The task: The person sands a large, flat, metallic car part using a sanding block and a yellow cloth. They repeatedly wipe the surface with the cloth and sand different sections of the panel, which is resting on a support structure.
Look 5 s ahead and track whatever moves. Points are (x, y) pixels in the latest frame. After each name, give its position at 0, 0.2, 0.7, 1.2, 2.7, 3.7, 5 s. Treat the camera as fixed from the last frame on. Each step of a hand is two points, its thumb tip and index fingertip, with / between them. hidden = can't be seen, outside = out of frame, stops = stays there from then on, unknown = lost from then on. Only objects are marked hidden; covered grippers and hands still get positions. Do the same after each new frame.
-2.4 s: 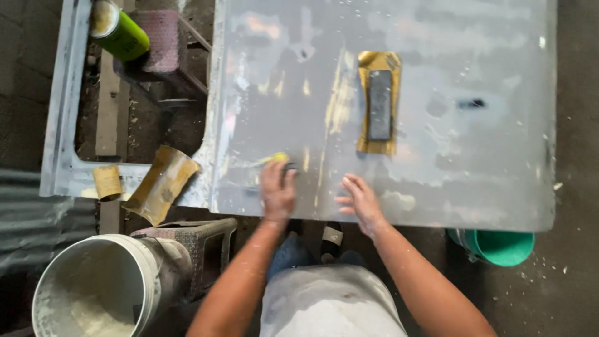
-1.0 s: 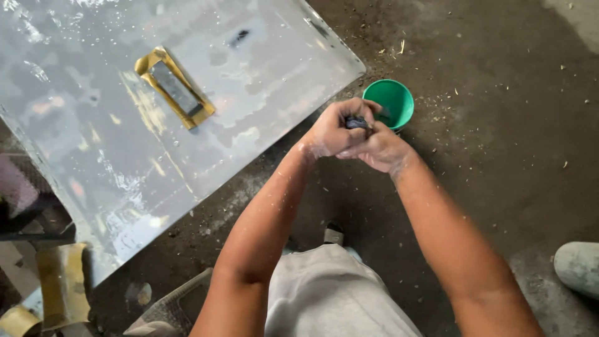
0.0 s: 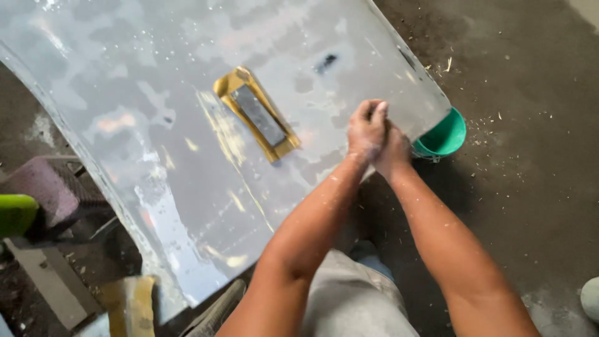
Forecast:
yellow and gray cloth: (362, 126) (341, 115) (325, 106) (302, 137) (267, 122) (409, 86) (316, 85)
dark sanding block with yellow sandpaper: (256, 113) (256, 113) (252, 107) (245, 108) (213, 192) (263, 139) (261, 104)
left hand: (383, 104)/(381, 105) (329, 82)/(338, 81) (283, 119)/(249, 99) (266, 127)/(248, 105) (230, 216)/(211, 193) (285, 154)/(269, 131) (288, 105)/(270, 94)
right hand: (365, 128)/(373, 119) (327, 132)/(336, 116) (311, 114)/(329, 89) (312, 141)/(308, 130) (270, 153)/(258, 119) (402, 83)/(418, 65) (304, 114)/(291, 91)

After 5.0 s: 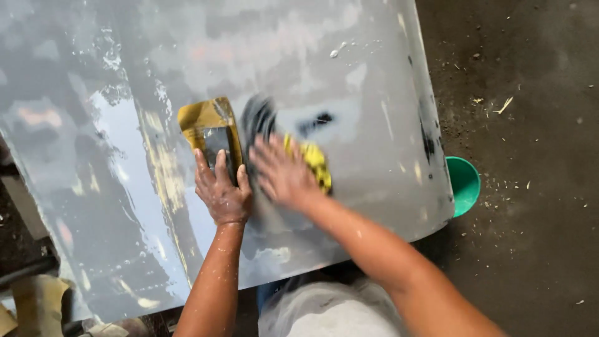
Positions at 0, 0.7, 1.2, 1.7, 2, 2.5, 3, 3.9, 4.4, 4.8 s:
yellow and gray cloth: (288, 150) (355, 65) (425, 137) (387, 213) (269, 235) (356, 211) (193, 265) (395, 184) (540, 136) outside
dark sanding block with yellow sandpaper: (216, 147) (219, 148) (219, 146) (215, 142) (213, 153) (219, 167) stops
left hand: (243, 169)/(221, 152) (249, 170)/(224, 152) (248, 170)/(226, 152) (246, 172)/(222, 153) (240, 198)/(215, 171) (185, 299)/(167, 280) (152, 299)/(152, 280) (384, 212)/(376, 196) outside/(566, 128) outside
right hand: (261, 181)/(253, 150) (306, 76)/(319, 38) (412, 137)/(431, 112) (332, 229)/(359, 202) (229, 265)/(235, 230) (311, 213)/(343, 194) (196, 296)/(170, 283) (438, 206)/(429, 190) (593, 152)/(571, 153) outside/(591, 160)

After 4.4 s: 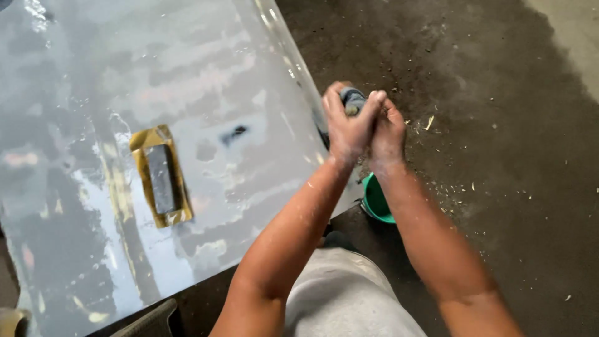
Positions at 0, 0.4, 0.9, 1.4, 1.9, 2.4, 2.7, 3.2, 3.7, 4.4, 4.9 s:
yellow and gray cloth: (352, 100) (403, 105) (385, 86) (361, 84) (246, 137) (215, 155) (213, 143) (266, 104) (193, 201) (137, 142) (223, 197)
dark sanding block with yellow sandpaper: (161, 176) (161, 176) (161, 176) (161, 176) (161, 176) (161, 170) (171, 166) (165, 165) (113, 149) (80, 166) (71, 174)
left hand: (375, 93)/(346, 86) (420, 98)/(443, 69) (403, 72)/(398, 79) (370, 66)/(374, 80) (202, 123)/(215, 120) (159, 189)/(136, 177) (183, 194)/(150, 173) (168, 190)/(145, 174) (128, 174)/(99, 156) (88, 191)/(57, 177) (70, 200)/(44, 184)
right hand: (375, 100)/(366, 104) (389, 127)/(380, 107) (365, 120)/(374, 111) (353, 118)/(365, 104) (252, 137)/(262, 123) (222, 157)/(225, 126) (203, 172)/(205, 144) (266, 126)/(268, 106) (189, 218)/(175, 203) (123, 173)/(111, 144) (227, 211)/(216, 194)

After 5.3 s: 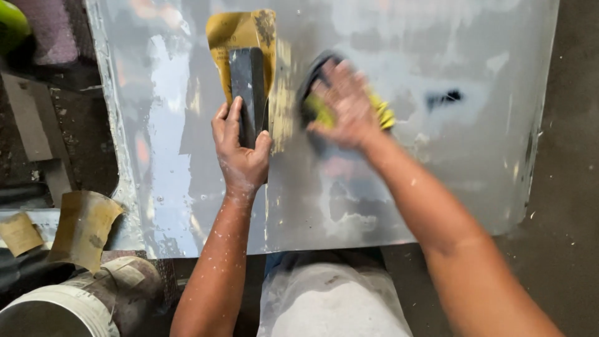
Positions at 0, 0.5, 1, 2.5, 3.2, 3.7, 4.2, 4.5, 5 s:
yellow and gray cloth: (339, 98) (335, 245) (493, 182) (421, 175) (508, 81) (417, 166) outside (539, 153) (547, 2)
dark sanding block with yellow sandpaper: (246, 82) (313, 108) (330, 119) (347, 113) (374, 72) (367, 66) (358, 53) (391, 44) (390, 69)
left hand: (262, 135)/(240, 100) (319, 162)/(305, 127) (343, 173)/(328, 140) (347, 162)/(341, 126) (397, 118)/(385, 81) (396, 107)/(381, 73) (391, 91)/(374, 58) (419, 86)/(406, 48) (414, 108)/(404, 72)
right hand: (313, 130)/(313, 85) (328, 261)/(313, 253) (468, 172)/(491, 155) (428, 184)/(470, 170) (524, 68)/(539, 46) (415, 188)/(413, 165) outside (525, 168)/(537, 159) outside

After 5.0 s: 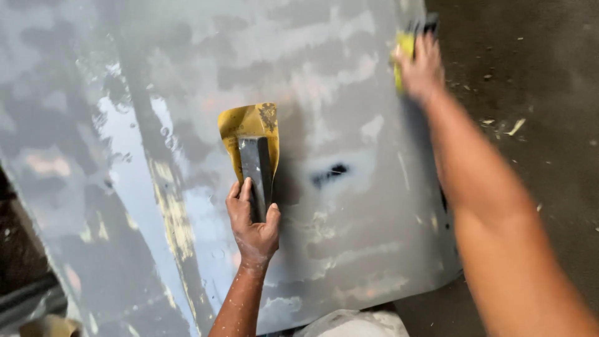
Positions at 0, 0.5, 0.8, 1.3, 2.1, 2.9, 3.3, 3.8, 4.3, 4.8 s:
yellow and gray cloth: (410, 49) (333, 264) (409, 111) (245, 182) (185, 55) (190, 320) outside (362, 266) (304, 324) (321, 286)
dark sanding block with yellow sandpaper: (254, 164) (243, 156) (236, 168) (167, 223) (100, 256) (37, 329) outside (177, 336) (183, 260) (248, 239)
left hand: (271, 207)/(247, 180) (266, 200)/(237, 173) (262, 209)/(233, 183) (212, 251)/(174, 235) (151, 279)/(115, 268) outside/(60, 329) outside outside/(180, 327) (209, 282)/(185, 260) (263, 265)/(247, 236)
right hand: (396, 50)/(424, 31) (349, 292)/(335, 267) (397, 127)/(421, 98) (261, 206)/(242, 190) (174, 61)/(187, 55) (201, 326)/(179, 311) outside (360, 269)/(355, 257) (305, 333)/(295, 320) (329, 286)/(329, 267)

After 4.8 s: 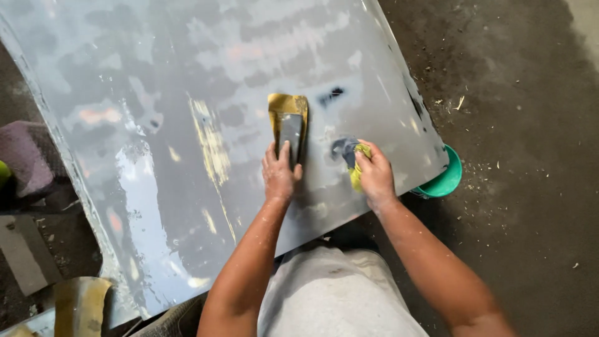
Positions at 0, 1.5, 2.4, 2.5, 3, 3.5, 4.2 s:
yellow and gray cloth: (351, 159) (539, 83) (532, 48) (535, 46) (502, 53) (468, 81) hidden
dark sanding block with yellow sandpaper: (289, 131) (341, 137) stops
left hand: (300, 167)/(284, 141) (564, 91)/(550, 68) (579, 38)/(537, 55) (571, 36)/(543, 47) (536, 43)/(519, 36) (531, 71)/(523, 69) (510, 37)/(499, 41)
right hand: (358, 153)/(354, 143) (520, 105)/(498, 98) (497, 63)/(479, 63) (518, 59)/(499, 54) (481, 78)/(482, 65) (432, 118)/(429, 108) (435, 96)/(440, 85)

